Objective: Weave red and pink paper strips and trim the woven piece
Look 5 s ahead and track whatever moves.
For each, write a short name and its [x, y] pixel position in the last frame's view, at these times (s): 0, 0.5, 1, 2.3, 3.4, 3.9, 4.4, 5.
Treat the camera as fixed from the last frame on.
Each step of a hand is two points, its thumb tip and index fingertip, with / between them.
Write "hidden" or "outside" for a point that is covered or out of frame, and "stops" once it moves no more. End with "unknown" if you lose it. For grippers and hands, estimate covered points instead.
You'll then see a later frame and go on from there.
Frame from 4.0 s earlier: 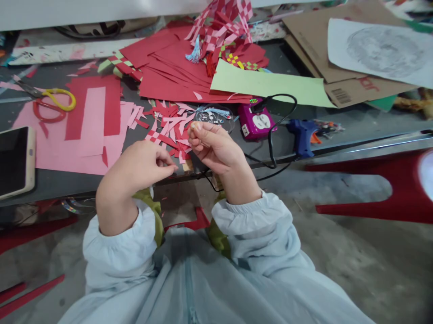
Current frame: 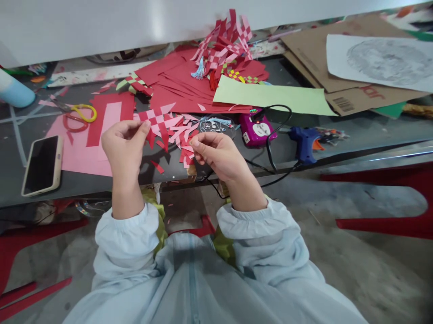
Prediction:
red and pink woven paper fish: [156, 121] [142, 144] [137, 161] [126, 122] [168, 148] [165, 157] [165, 160] [161, 164]
left hand: [148, 123]/[144, 126] [133, 143]/[133, 147] [130, 159]/[131, 161] [116, 122]/[115, 124] [165, 152]/[165, 162] [159, 159]/[160, 171] [156, 179]/[168, 170] [153, 182]/[166, 171]
right hand: [189, 142]/[193, 149] [191, 141]/[194, 148] [187, 143]/[191, 149] [187, 143]/[193, 149] [188, 142]/[192, 149] [181, 146]/[188, 151] [171, 155]/[176, 157] [162, 160]/[163, 163]

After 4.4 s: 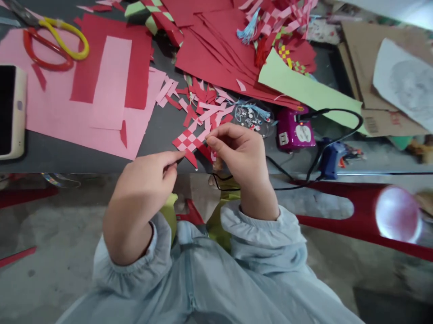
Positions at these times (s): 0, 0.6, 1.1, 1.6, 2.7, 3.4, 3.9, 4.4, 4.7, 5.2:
left hand: [172, 166]/[185, 156] [166, 169]/[181, 156] [166, 170]/[183, 158] [167, 169]/[182, 157] [168, 169]/[181, 156] [169, 169]/[181, 158] [165, 160]/[178, 157] [188, 150]/[183, 137] [186, 149]/[181, 138] [183, 149]/[180, 138]
right hand: [204, 138]/[208, 143] [182, 141]/[181, 145] [181, 143]/[180, 148] [182, 143]/[180, 147] [193, 145]/[181, 148] [189, 147]/[178, 148] [214, 133]/[194, 134] [227, 131]/[206, 126] [233, 131]/[212, 126] [214, 133]/[206, 121]

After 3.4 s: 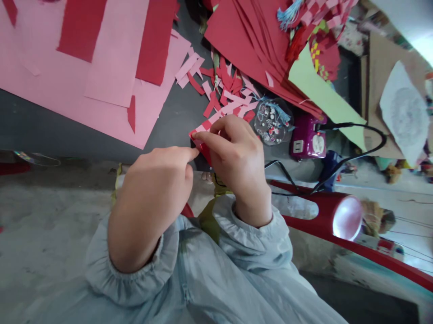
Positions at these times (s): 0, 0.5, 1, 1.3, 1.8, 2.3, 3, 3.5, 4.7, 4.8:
red and pink woven paper fish: [203, 135] [203, 135] [203, 132] [203, 130] [204, 127] [202, 128] [211, 132] [207, 134] [233, 137] [237, 136]
left hand: [181, 162]/[192, 151] [179, 152]/[190, 150] [203, 143]/[200, 127] [201, 141]/[199, 127] [197, 141]/[198, 127] [193, 142]/[198, 127] [198, 142]/[200, 130] [200, 139]/[201, 132] [241, 125]/[240, 94] [254, 128]/[245, 99]
right hand: [206, 140]/[192, 139] [239, 128]/[215, 125] [257, 127]/[233, 118] [264, 129]/[240, 119] [238, 128]/[229, 112] [223, 125]/[213, 118] [232, 129]/[231, 134] [225, 124]/[214, 128] [258, 127]/[235, 130] [260, 125]/[236, 129]

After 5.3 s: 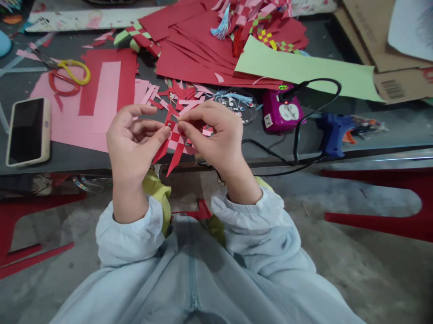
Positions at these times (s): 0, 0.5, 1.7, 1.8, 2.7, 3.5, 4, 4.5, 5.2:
red and pink woven paper fish: [175, 137] [177, 144] [176, 144] [176, 143] [170, 139] [181, 152] stops
left hand: [175, 126]/[155, 114] [182, 138]/[165, 120] [177, 132]/[162, 121] [177, 132]/[162, 122] [168, 125]/[152, 119] [188, 142]/[176, 129] [187, 145]/[179, 129] [184, 142]/[176, 127] [187, 143]/[180, 128]
right hand: [180, 123]/[176, 124] [177, 131]/[178, 133] [191, 113]/[187, 119] [186, 114]/[187, 121] [186, 164]/[188, 163] [185, 143]/[182, 142] [188, 143]/[186, 143] [190, 135]/[185, 136] [188, 143]/[186, 143]

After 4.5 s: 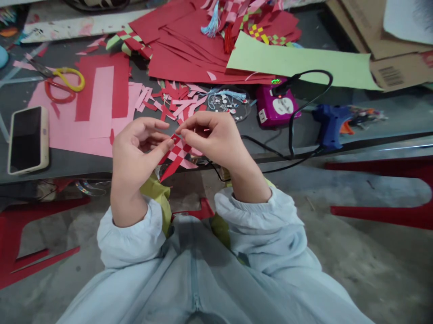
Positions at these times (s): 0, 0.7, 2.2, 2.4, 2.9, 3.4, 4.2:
red and pink woven paper fish: [178, 149] [177, 152] [179, 151] [172, 144] [149, 122] [152, 111] [175, 123]
left hand: [178, 143]/[168, 128] [181, 143]/[172, 130] [176, 145]/[168, 129] [167, 137]/[155, 125] [141, 115]/[126, 119] [153, 122]/[133, 117] [166, 123]/[159, 126]
right hand: [183, 135]/[178, 137] [182, 143]/[180, 143] [188, 127]/[193, 132] [187, 136]/[192, 140] [185, 177]/[199, 183] [180, 154]/[186, 148] [183, 124]/[191, 131]

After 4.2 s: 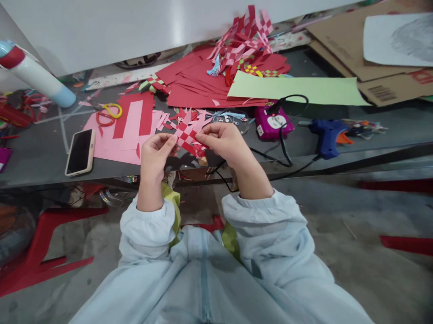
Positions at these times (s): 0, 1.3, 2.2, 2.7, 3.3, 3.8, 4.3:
red and pink woven paper fish: [187, 136] [185, 150] [188, 133] [187, 135] [181, 128] [180, 130] [169, 129]
left hand: [180, 136]/[176, 138] [185, 140]/[179, 145] [176, 131]/[176, 141] [180, 138]/[175, 141] [180, 138]/[171, 135] [176, 136]/[168, 135] [164, 142]/[167, 141]
right hand: [193, 136]/[200, 142] [190, 147]/[196, 152] [196, 134]/[202, 140] [197, 136]/[201, 143] [199, 136]/[202, 143] [198, 137]/[202, 143] [200, 137]/[201, 137]

